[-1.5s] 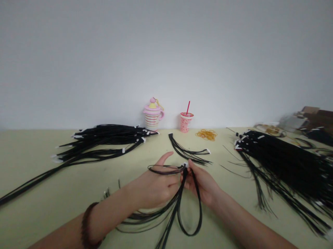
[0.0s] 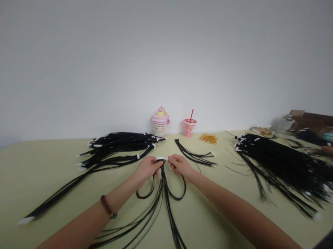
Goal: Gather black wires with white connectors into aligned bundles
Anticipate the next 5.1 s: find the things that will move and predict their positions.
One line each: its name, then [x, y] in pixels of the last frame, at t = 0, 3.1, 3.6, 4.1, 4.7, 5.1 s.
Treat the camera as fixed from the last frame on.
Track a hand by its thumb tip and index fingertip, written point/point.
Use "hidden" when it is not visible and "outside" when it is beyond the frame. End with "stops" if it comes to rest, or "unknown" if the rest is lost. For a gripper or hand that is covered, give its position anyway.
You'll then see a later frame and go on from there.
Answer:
black wire bundle with white connectors: [163, 180] [169, 175] [170, 177] [176, 176] [172, 162] [176, 177]
left hand: [165, 160]/[161, 165] [156, 161]/[160, 166] [156, 162]/[161, 166] [164, 168]/[170, 170] [157, 158]/[163, 159] [165, 168]/[170, 172]

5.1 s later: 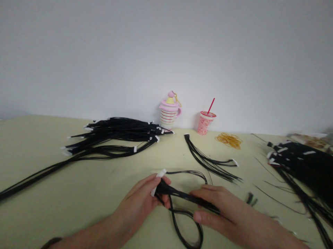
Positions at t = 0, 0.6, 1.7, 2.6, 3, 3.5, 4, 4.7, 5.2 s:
black wire bundle with white connectors: [178, 194] [172, 200] [171, 205] [175, 212] [178, 204] [176, 204] [175, 205] [177, 208] [178, 216]
left hand: [164, 176]/[171, 184] [166, 182]/[174, 192] [165, 187]/[176, 196] [164, 180]/[173, 196] [165, 178]/[170, 191] [162, 177]/[169, 192] [165, 181]/[181, 195] [166, 183]/[179, 199] [170, 190]/[179, 200]
right hand: [198, 219]/[191, 205] [179, 205]/[173, 209] [177, 202]/[176, 209] [190, 210]/[180, 198] [189, 197]/[187, 203] [187, 188]/[186, 192] [188, 189]/[183, 189] [175, 197]/[174, 206] [169, 204]/[165, 222]

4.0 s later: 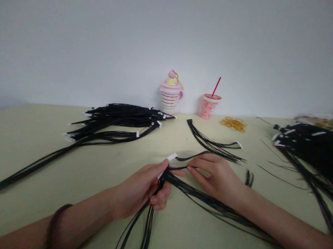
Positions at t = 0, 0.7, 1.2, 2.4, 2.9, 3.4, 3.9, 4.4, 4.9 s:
black wire bundle with white connectors: [180, 184] [182, 186] [183, 193] [179, 203] [175, 199] stops
left hand: [169, 162]/[186, 175] [170, 164]/[184, 179] [174, 170]/[184, 179] [176, 168]/[179, 191] [168, 163]/[170, 185] [169, 162]/[168, 187] [167, 162]/[167, 186] [167, 163]/[167, 189] [167, 163]/[167, 191]
right hand: [192, 169]/[187, 169] [180, 176]/[179, 184] [174, 182]/[172, 199] [174, 193]/[171, 194] [173, 192]/[174, 205] [191, 189]/[178, 192] [257, 128]/[249, 157] [225, 135]/[227, 143] [183, 197]/[186, 205]

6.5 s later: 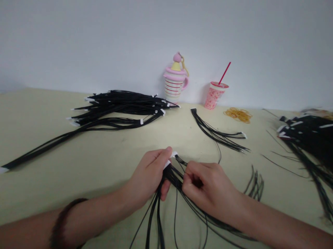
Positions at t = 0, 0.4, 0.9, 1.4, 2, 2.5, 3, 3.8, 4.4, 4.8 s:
black wire bundle with white connectors: [178, 182] [180, 193] [180, 192] [182, 188] [183, 189] [185, 194] [182, 180] [183, 184] [182, 181] [187, 177]
left hand: [173, 149]/[172, 174] [180, 155]/[178, 181] [179, 155]/[177, 182] [177, 151]/[176, 174] [177, 147]/[185, 176] [180, 153]/[186, 180] [175, 149]/[184, 170] [176, 150]/[185, 174] [177, 151]/[187, 174] [177, 149]/[191, 165]
right hand: [188, 181]/[190, 187] [183, 173]/[189, 183] [183, 173]/[189, 183] [188, 167]/[191, 160] [200, 155]/[197, 152] [195, 157]/[194, 158] [190, 173]/[192, 184] [190, 180]/[187, 184] [187, 178]/[185, 192] [197, 175]/[194, 183]

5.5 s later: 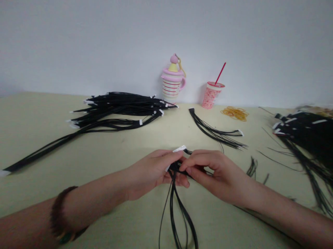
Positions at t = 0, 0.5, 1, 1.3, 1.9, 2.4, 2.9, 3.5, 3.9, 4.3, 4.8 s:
black wire bundle with white connectors: [181, 168] [183, 167] [184, 166] [184, 167] [183, 172] [183, 173] [183, 175] [180, 177] [182, 181] [185, 186] [184, 195]
left hand: [183, 152]/[191, 166] [176, 162]/[190, 159] [177, 157]/[189, 160] [176, 147]/[187, 162] [177, 148]/[190, 167] [178, 147]/[191, 166] [177, 147]/[191, 165] [179, 151]/[191, 176] [183, 153]/[189, 185] [183, 154]/[188, 180] [183, 156]/[195, 175]
right hand: [192, 171]/[179, 176] [205, 182]/[194, 190] [298, 81]/[285, 84] [220, 127]/[221, 131] [195, 167]/[203, 177] [191, 169]/[189, 175] [218, 138]/[213, 139] [183, 175]/[183, 190] [186, 176]/[186, 182] [190, 177]/[186, 198] [204, 190]/[203, 196]

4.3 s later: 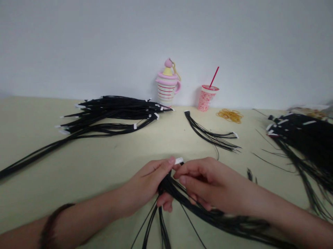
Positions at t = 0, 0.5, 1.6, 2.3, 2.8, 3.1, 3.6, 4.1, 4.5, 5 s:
black wire bundle with white connectors: [178, 194] [178, 203] [175, 195] [173, 194] [172, 192] [175, 192] stops
left hand: [176, 160]/[181, 187] [177, 161]/[190, 181] [173, 157]/[187, 169] [172, 152]/[184, 171] [172, 152]/[184, 170] [171, 151]/[184, 169] [172, 151]/[181, 177] [171, 151]/[182, 172] stops
right hand: [183, 184]/[178, 207] [198, 197]/[197, 204] [194, 178]/[199, 178] [204, 161]/[197, 162] [211, 160]/[209, 161] [206, 161]/[215, 158] [194, 173]/[197, 171] [203, 171]/[204, 171] [207, 165]/[205, 169] [209, 176]/[207, 174]

